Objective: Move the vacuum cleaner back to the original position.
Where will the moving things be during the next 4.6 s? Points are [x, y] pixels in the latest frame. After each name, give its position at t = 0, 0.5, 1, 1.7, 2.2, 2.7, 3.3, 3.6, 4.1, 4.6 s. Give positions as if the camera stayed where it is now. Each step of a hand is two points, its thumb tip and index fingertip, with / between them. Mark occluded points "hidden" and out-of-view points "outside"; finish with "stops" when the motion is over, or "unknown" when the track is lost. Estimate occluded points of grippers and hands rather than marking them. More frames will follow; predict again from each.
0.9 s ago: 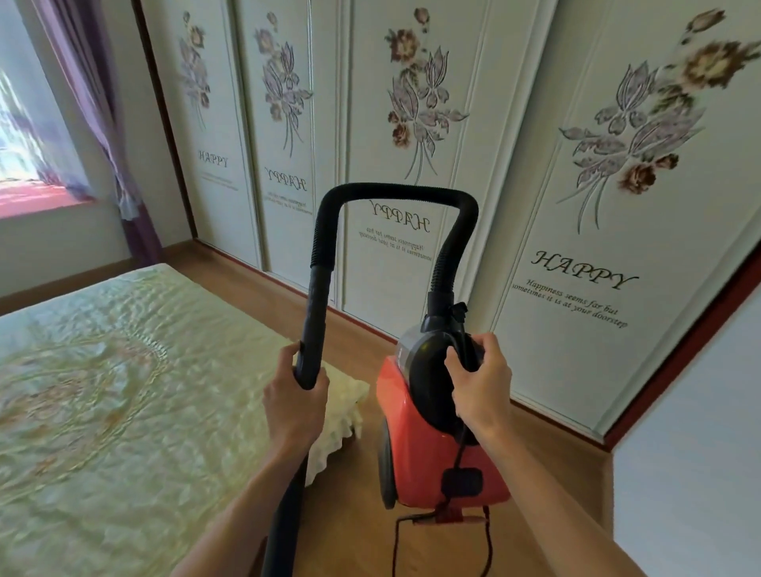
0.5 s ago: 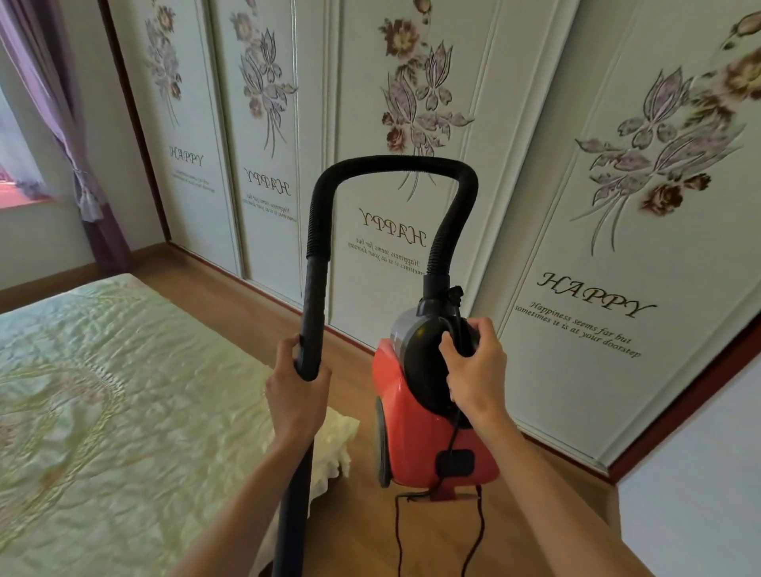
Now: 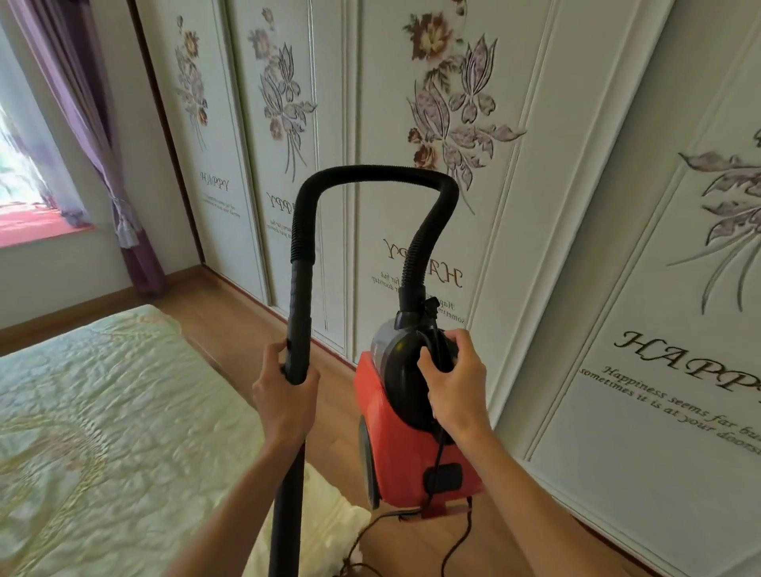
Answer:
red canister vacuum cleaner with black hose: [414, 419] [382, 305] [344, 251] [283, 211] [236, 193] [212, 180] [189, 180] [183, 188] [188, 218] [196, 254]
left hand: [315, 364]/[292, 341] [302, 283]/[281, 270] [285, 250]/[265, 241] [244, 216]/[229, 213] [200, 197]/[187, 193] [182, 178]/[170, 174] [161, 179]/[152, 174] [159, 192]/[149, 188] [169, 224]/[160, 221] [182, 261]/[172, 259]
right hand: [419, 346]/[431, 341] [380, 259]/[386, 252] [339, 216]/[344, 211] [272, 186]/[276, 183] [226, 172]/[230, 166] [205, 163]/[209, 159] [185, 169]/[187, 165] [182, 179]/[183, 176] [187, 215]/[186, 211] [194, 249]/[194, 245]

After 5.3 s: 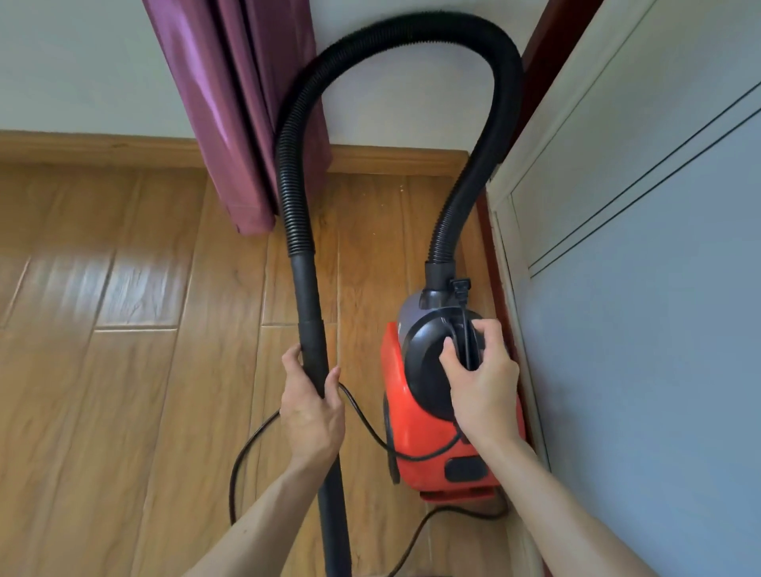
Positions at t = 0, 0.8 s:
left hand: [335, 365]/[303, 345] [350, 371]/[329, 338]
right hand: [446, 338]/[455, 338] [452, 329]/[469, 326]

